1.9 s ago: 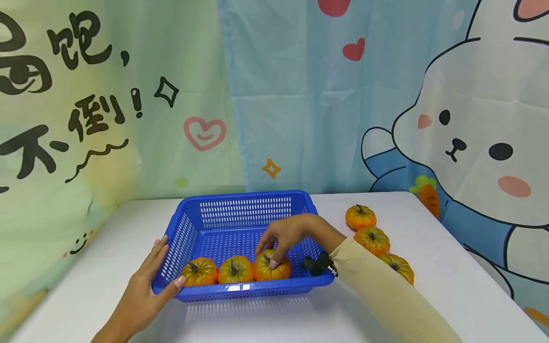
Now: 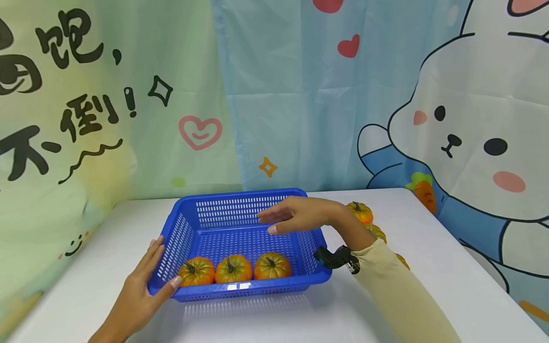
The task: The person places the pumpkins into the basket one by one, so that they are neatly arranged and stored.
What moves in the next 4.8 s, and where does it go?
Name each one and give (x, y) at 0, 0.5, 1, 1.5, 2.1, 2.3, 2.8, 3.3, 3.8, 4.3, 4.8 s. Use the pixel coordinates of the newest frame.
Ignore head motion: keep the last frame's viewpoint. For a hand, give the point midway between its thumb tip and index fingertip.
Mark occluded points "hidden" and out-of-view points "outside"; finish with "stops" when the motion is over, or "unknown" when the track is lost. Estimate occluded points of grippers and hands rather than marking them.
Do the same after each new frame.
small orange pumpkin: (401, 262) (401, 262) (401, 262) (401, 262) (401, 262) (401, 262) (401, 262) (401, 262) (385, 277) (377, 282) (368, 269)
right hand: (273, 225) (282, 229) (297, 234) (319, 230) (350, 230) (365, 231) (401, 232) (396, 248) (391, 253) (384, 258) (376, 245)

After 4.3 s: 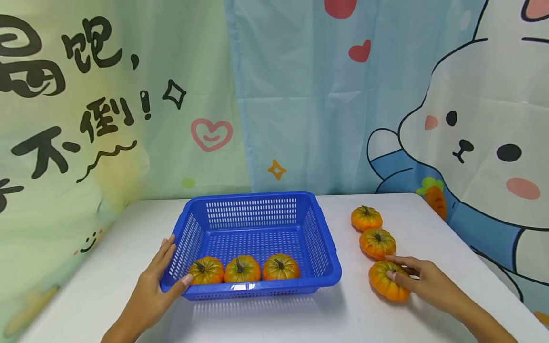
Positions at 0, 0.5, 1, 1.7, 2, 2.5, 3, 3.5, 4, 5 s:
small orange pumpkin: (390, 281) (382, 266) (356, 250) (339, 232) (319, 228) (301, 219) (278, 209) (255, 212) (239, 208) (218, 240)
right hand: (393, 263) (385, 250) (364, 233) (349, 217) (330, 214) (308, 206) (283, 197) (261, 201) (245, 199) (225, 231)

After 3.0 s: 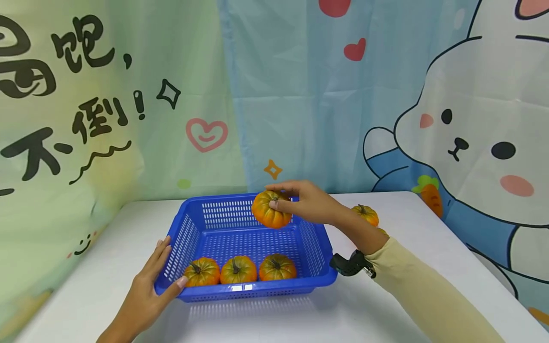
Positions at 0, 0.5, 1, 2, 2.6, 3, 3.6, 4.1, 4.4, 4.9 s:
small orange pumpkin: (272, 210) (249, 212) (234, 209) (213, 241) (218, 247) (207, 247) stops
right hand: (279, 197) (256, 201) (241, 199) (221, 232) (230, 238) (225, 236) (226, 229) (223, 220) (223, 218) (234, 211)

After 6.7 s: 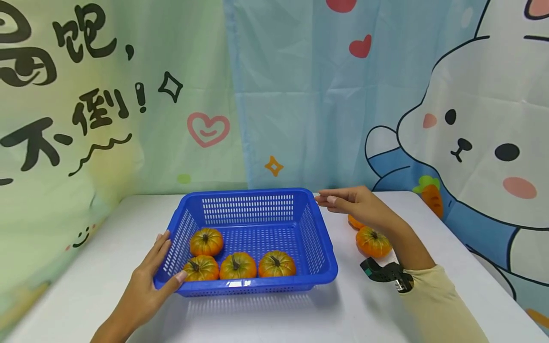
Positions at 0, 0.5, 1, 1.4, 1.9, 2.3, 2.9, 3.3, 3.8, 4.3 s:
small orange pumpkin: (374, 242) (374, 242) (374, 242) (374, 242) (374, 243) (373, 244) (366, 250) (363, 247) (361, 245) (363, 241)
right hand: (331, 196) (355, 203) (376, 213) (383, 218) (381, 224) (383, 225) (370, 238) (370, 233) (368, 231) (371, 225)

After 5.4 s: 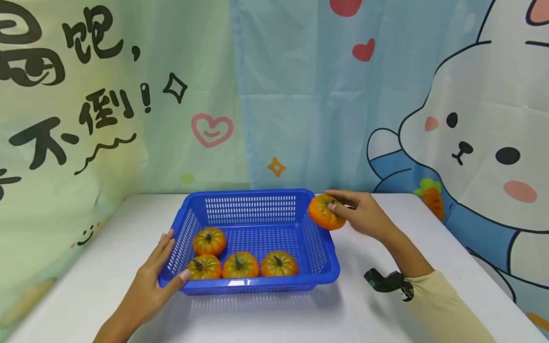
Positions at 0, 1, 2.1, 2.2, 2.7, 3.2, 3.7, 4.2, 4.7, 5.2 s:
small orange pumpkin: (327, 212) (292, 209) (270, 209) (269, 210) (261, 222) (256, 235) (260, 240) (255, 241) (246, 240) (243, 240)
right hand: (337, 199) (300, 196) (276, 199) (276, 200) (267, 210) (261, 224) (265, 230) stops

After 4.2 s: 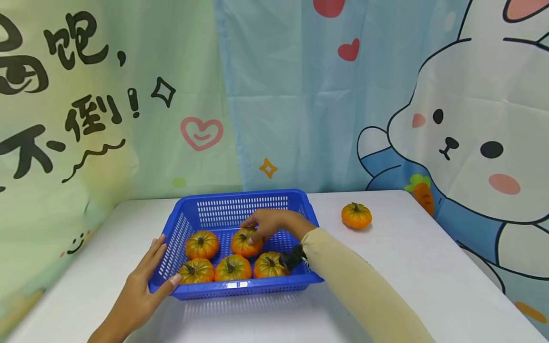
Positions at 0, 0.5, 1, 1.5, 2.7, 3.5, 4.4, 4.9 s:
small orange pumpkin: (247, 243) (238, 242) stops
right hand: (256, 233) (256, 232) (255, 231) (260, 223) (299, 194) (336, 193) (368, 187) (371, 195)

